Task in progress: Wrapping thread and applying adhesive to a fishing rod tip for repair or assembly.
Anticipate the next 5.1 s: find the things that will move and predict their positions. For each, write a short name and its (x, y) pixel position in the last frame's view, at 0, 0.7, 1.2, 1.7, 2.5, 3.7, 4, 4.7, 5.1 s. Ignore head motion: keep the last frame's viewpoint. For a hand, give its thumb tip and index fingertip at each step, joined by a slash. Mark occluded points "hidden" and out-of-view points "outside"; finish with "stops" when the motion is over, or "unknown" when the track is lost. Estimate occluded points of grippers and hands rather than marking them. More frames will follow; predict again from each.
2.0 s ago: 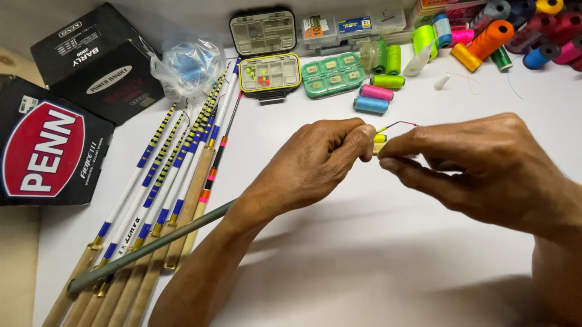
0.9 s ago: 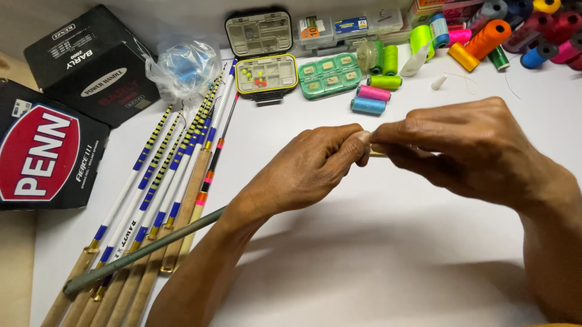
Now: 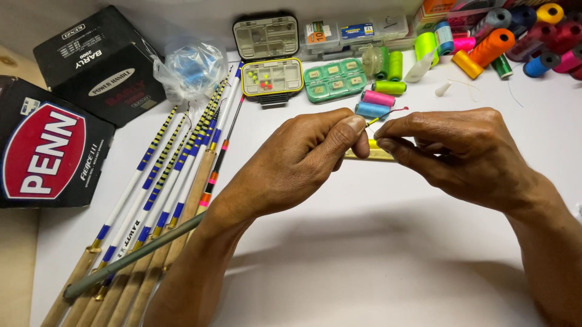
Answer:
gray-green fishing rod with thin tip: (200, 219) (192, 222) (198, 216) (208, 208) (221, 201) (226, 193) stops
strand of yellow thread: (373, 131) (370, 128) hidden hidden hidden (379, 104) hidden hidden hidden
left hand: (359, 121)/(360, 162) (357, 127)/(345, 135) (352, 117)/(349, 129) (357, 125)/(346, 124) (361, 119)/(348, 127) (359, 113)/(346, 123) (360, 114)/(346, 120) stops
right hand: (388, 146)/(382, 136) (381, 143)/(380, 140) (382, 140)/(382, 136) (381, 135)/(382, 132) (384, 127)/(386, 121) (389, 123)/(388, 115) stops

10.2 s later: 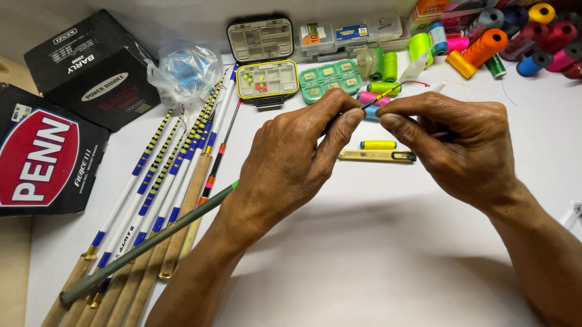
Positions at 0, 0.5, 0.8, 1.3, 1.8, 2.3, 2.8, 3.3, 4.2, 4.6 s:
left hand: (358, 118)/(350, 123) (355, 120)/(367, 103) (357, 117)/(369, 101) (354, 116)/(371, 89) (355, 118)/(371, 91) (356, 119)/(373, 91) (356, 118)/(372, 91) (359, 118)/(377, 91) (362, 120)/(379, 87) (361, 122)/(380, 85)
right hand: (386, 120)/(385, 110) (384, 121)/(383, 112) (387, 121)/(386, 112) (420, 94)/(406, 91) (400, 111)/(392, 101) (398, 110)/(388, 102) (398, 111)/(390, 101) (393, 114)/(386, 105) (403, 115)/(394, 105) (406, 110)/(398, 100)

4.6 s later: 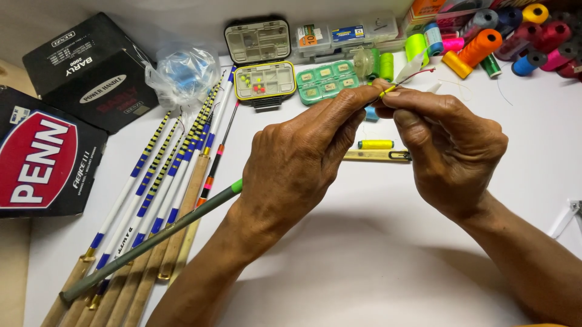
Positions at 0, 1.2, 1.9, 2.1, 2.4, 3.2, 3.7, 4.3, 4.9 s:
gray-green fishing rod with thin tip: (227, 193) (222, 193) (219, 192) (220, 193) (215, 197) (218, 192) (222, 194) (230, 195) (229, 194)
strand of yellow thread: hidden (375, 103) (375, 105) (375, 106) (376, 106) (380, 118) (381, 130) (389, 134) (377, 135)
left hand: (357, 122)/(375, 86) (354, 115)/(362, 88) (346, 106)/(339, 117) (348, 121)/(349, 102) (353, 120)/(368, 98) (365, 143)/(369, 88) (405, 166)/(374, 97) (414, 177)/(384, 99) (396, 148)/(387, 100)
right hand: (401, 110)/(393, 100) (393, 119)/(380, 118) (394, 120)/(383, 121) (392, 121)/(384, 124) (397, 121)/(383, 124) (401, 139)/(391, 146) (382, 115)/(373, 111) (380, 122)/(380, 131) (386, 134)/(394, 112)

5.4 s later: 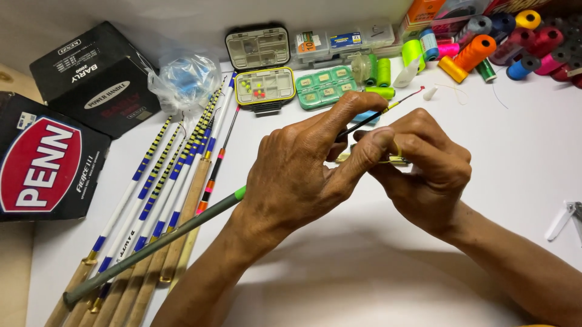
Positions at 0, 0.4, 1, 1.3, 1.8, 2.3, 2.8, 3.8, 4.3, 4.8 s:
strand of yellow thread: (396, 145) (382, 129) (380, 128) (380, 121) (394, 135) (403, 154) (424, 125) (387, 125) (381, 116) (385, 121)
left hand: (384, 138)/(382, 109) (377, 134)/(382, 113) (374, 141)/(381, 107) (379, 133)/(375, 104) (393, 142)/(377, 106) (377, 131)/(381, 110) (377, 132)/(378, 113) (370, 121)/(370, 107) (368, 123)/(368, 110) (365, 123)/(368, 111)
right hand: (361, 148)/(380, 156) (375, 151)/(375, 153) (383, 149)/(381, 154) (377, 147)/(376, 148) (375, 148)/(383, 164) (370, 148)/(370, 154) (406, 116)/(421, 112) (402, 145)/(397, 142) (398, 133)/(392, 129) (407, 144)/(399, 140)

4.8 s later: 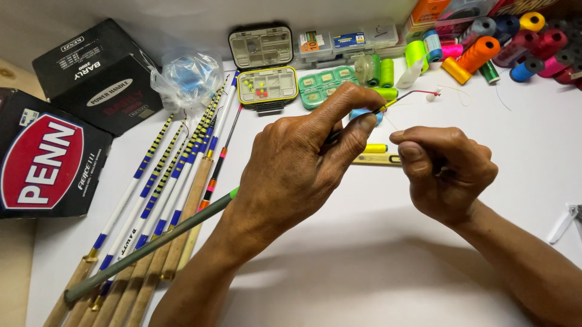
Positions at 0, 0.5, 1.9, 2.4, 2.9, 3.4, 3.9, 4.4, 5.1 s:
left hand: (370, 123)/(374, 111) (370, 121)/(350, 118) (364, 124)/(355, 130) (363, 122)/(354, 132) (363, 119)/(356, 130) (360, 118)/(346, 118) (359, 119)/(344, 128) (362, 122)/(348, 122) (363, 123)/(347, 122)
right hand: (412, 144)/(404, 141) (410, 141)/(401, 140) (405, 141)/(398, 139) (402, 134)/(393, 132) (411, 136)/(401, 131) (400, 129)/(391, 128) stops

